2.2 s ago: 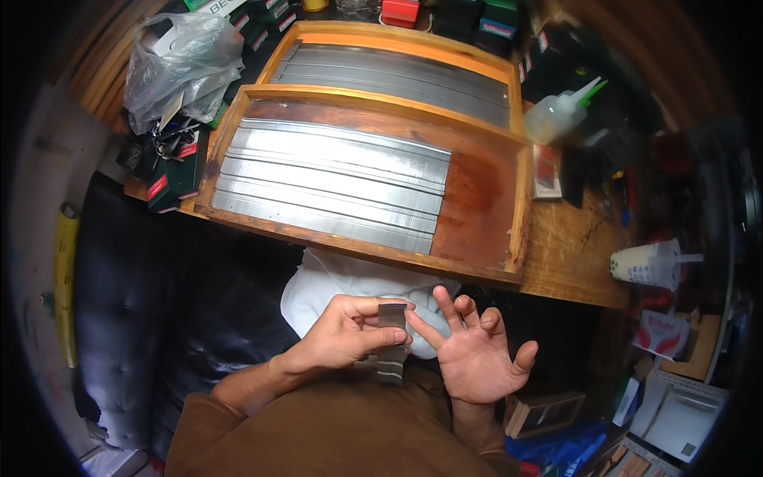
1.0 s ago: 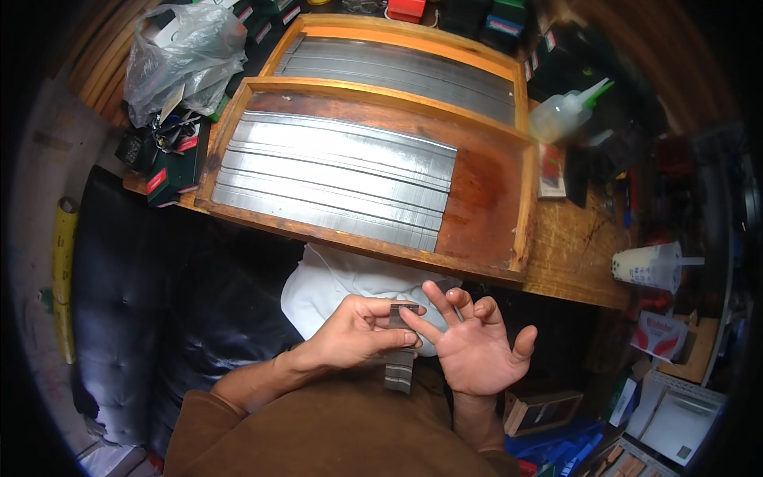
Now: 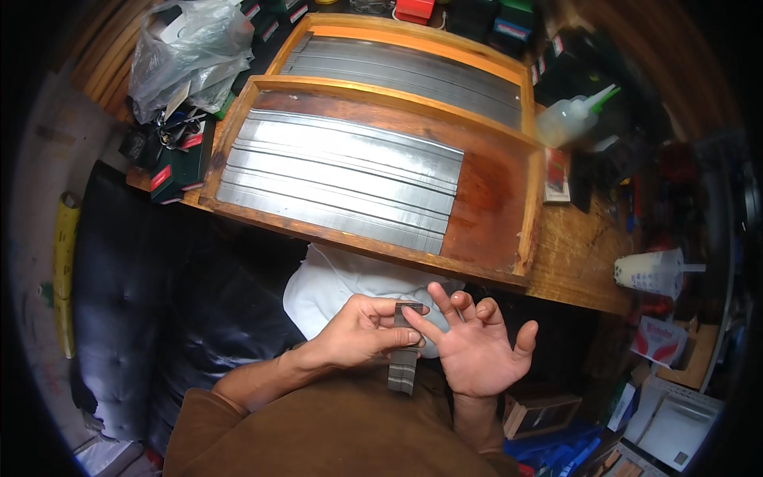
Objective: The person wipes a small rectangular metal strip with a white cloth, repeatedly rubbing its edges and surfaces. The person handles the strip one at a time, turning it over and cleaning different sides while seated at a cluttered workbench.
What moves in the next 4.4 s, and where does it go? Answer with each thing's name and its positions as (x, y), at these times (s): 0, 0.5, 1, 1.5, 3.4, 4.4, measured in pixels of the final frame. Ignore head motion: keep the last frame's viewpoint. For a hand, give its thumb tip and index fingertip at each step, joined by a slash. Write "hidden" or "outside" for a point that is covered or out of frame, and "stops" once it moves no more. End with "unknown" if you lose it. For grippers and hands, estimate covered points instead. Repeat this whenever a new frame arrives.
flat bundle of metal needles: (404, 346) (400, 339) (389, 328) (391, 317) (381, 321) (390, 321)
left hand: (418, 334)/(426, 318) (412, 326)/(421, 309) (398, 311)/(403, 295) (400, 319)/(403, 291) (383, 325)/(388, 314) (372, 317)/(397, 301)
right hand: (540, 327)/(490, 318) (544, 328)/(496, 319) (430, 344)/(445, 328) (386, 364)/(385, 357) (399, 375)/(397, 370) (405, 368)/(403, 363)

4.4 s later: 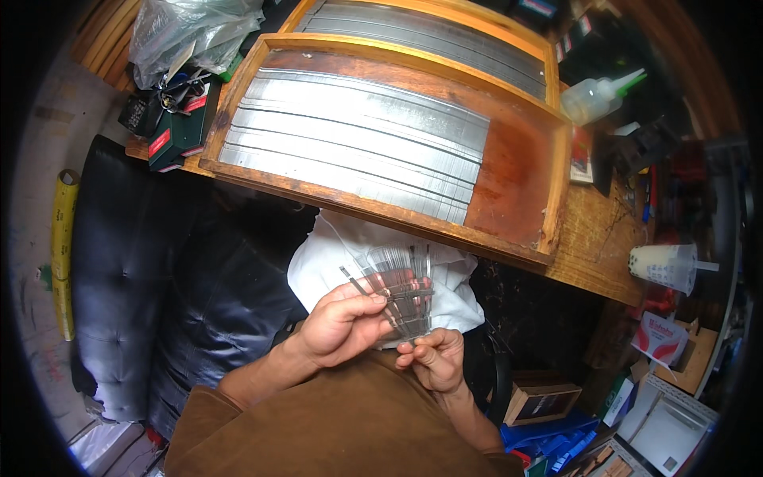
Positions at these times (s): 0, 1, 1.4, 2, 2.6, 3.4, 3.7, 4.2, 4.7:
left hand: (385, 292)/(411, 276) (401, 321)/(408, 296) (405, 321)/(413, 303) (406, 311)/(410, 300) (406, 306)/(410, 301) (398, 309)/(417, 288) (404, 308)/(412, 293) (399, 293)/(411, 292) (425, 268)/(420, 274)
right hand: (416, 349)/(414, 343) (392, 361)/(389, 352) (396, 367)/(390, 355) (393, 359)/(393, 349) (393, 355)/(392, 347) (391, 360)/(392, 351) (393, 355)/(392, 346) (390, 359)/(391, 351) (384, 345)/(388, 333)

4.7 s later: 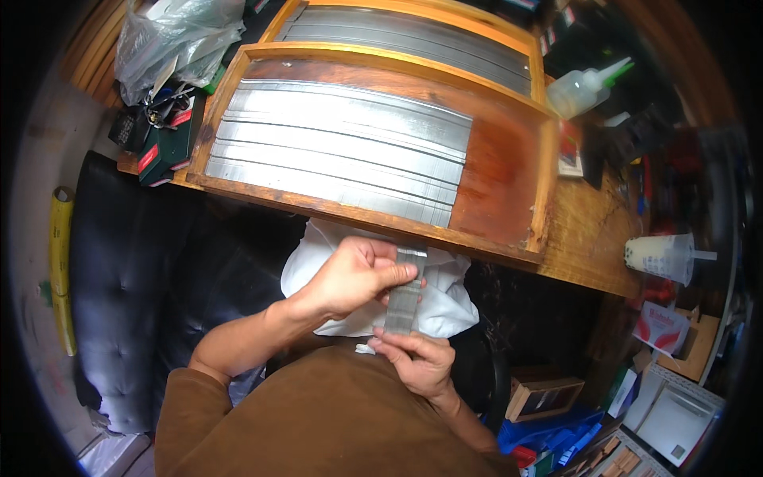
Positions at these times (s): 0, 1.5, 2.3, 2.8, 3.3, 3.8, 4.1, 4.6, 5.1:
flat bundle of metal needles: (404, 292) (400, 309) (382, 299) (394, 296) (401, 298) (400, 299) (396, 296) stops
left hand: (414, 271)/(410, 277) (407, 329)/(416, 315) (396, 308)/(399, 296) (395, 309)/(398, 299) (406, 308)/(404, 297) (400, 306)/(403, 297) (399, 305)/(401, 294) (399, 308)/(402, 296) (390, 309)/(397, 289)
right hand: (378, 349)/(380, 337) (379, 351)/(377, 347) (444, 326)/(444, 318) (397, 311)/(400, 293) (413, 304)/(415, 299) (411, 303)/(411, 297) (406, 303)/(404, 295) (415, 305)/(421, 289) (406, 314)/(404, 299)

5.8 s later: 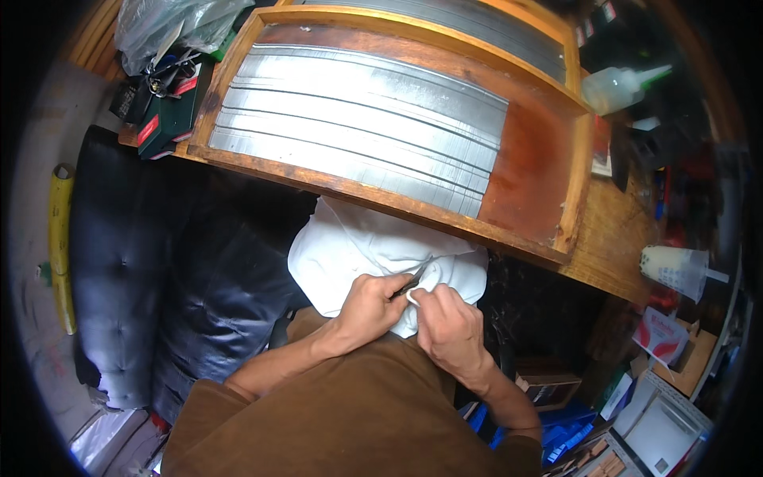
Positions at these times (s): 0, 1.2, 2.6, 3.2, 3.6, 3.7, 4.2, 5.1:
flat bundle of metal needles: (405, 286) (408, 279) (386, 284) (388, 280) (392, 275) (393, 276) (398, 290) (396, 275)
white cloth: (385, 254) (385, 253) (383, 251) (370, 250) stops
left hand: (403, 296)/(413, 279) (410, 292)/(410, 281) (399, 301)/(403, 289) (403, 286)/(406, 270) (404, 282)/(408, 267) (402, 277)/(410, 266) (397, 265)/(423, 250) (397, 248)/(416, 254)
right hand: (421, 308)/(417, 294) (422, 301)/(416, 285) (431, 298)/(429, 287) (432, 318)/(450, 305) (390, 347)/(395, 330) (394, 341)/(396, 328) (393, 357)/(389, 345) (400, 335)/(400, 324)

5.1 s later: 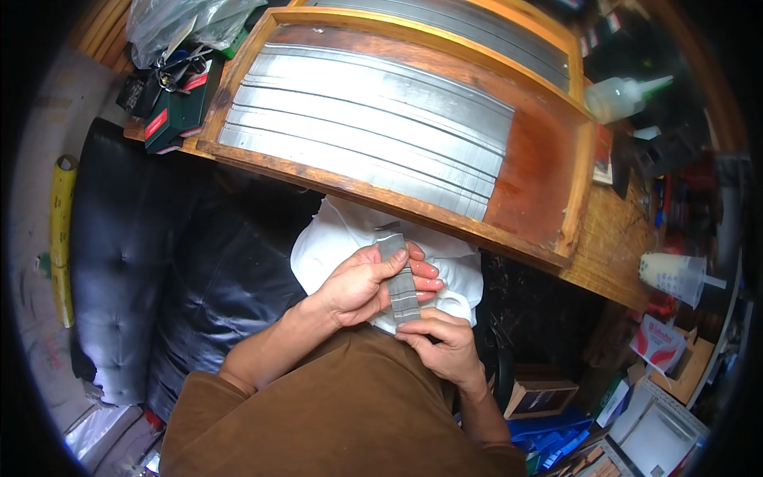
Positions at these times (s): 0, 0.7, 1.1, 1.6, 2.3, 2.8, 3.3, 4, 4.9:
flat bundle of metal needles: (399, 277) (397, 267) (399, 266) (397, 259) (392, 273) (391, 274) (390, 275) (402, 261) (400, 257)
white cloth: (377, 244) (378, 247) (374, 245) (387, 246) (380, 245) (338, 274) (386, 254) (391, 241) (384, 246)
left hand: (402, 250)/(419, 256) (401, 247)/(417, 253) (404, 249)/(416, 255) (404, 252)/(414, 256) (397, 258)/(409, 261) (374, 278)/(384, 274) (399, 257)/(409, 260) (408, 244)/(421, 251) (411, 244)/(421, 251)
right hand: (401, 336)/(402, 325) (411, 304)/(411, 290) (413, 302)/(411, 295) (403, 299)/(402, 295) (413, 290)/(411, 276) (399, 297)/(396, 282) (410, 294)/(410, 279) (412, 298)/(404, 290) (408, 300)/(402, 294)

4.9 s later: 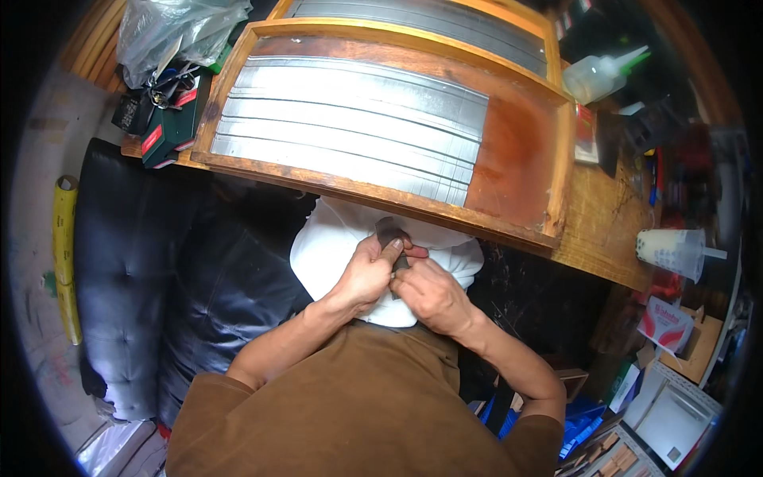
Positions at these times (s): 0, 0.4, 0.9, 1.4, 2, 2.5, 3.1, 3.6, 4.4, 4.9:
flat bundle of metal needles: (395, 253) (396, 256) (386, 262) (401, 278) (419, 286) (420, 272) (420, 272) (421, 286) (404, 299) (411, 287)
white cloth: (374, 241) (374, 241) (377, 242) (389, 246) stops
left hand: (404, 239)/(415, 245) (402, 238)/(413, 244) (389, 240)/(404, 248) (405, 255)/(428, 252) (432, 270)/(436, 274) (437, 258)/(433, 258) (439, 257)/(436, 259) (421, 300)/(431, 287) (390, 299)/(416, 285) (405, 288)/(417, 275)
right hand: (405, 294)/(398, 288) (417, 295)/(412, 292) (433, 293)/(431, 282) (402, 340)/(403, 324) (392, 342)/(396, 333) (392, 326)/(395, 317) (393, 329)/(395, 322) (413, 292)/(417, 274) (401, 302)/(403, 287) (415, 298)/(422, 271)

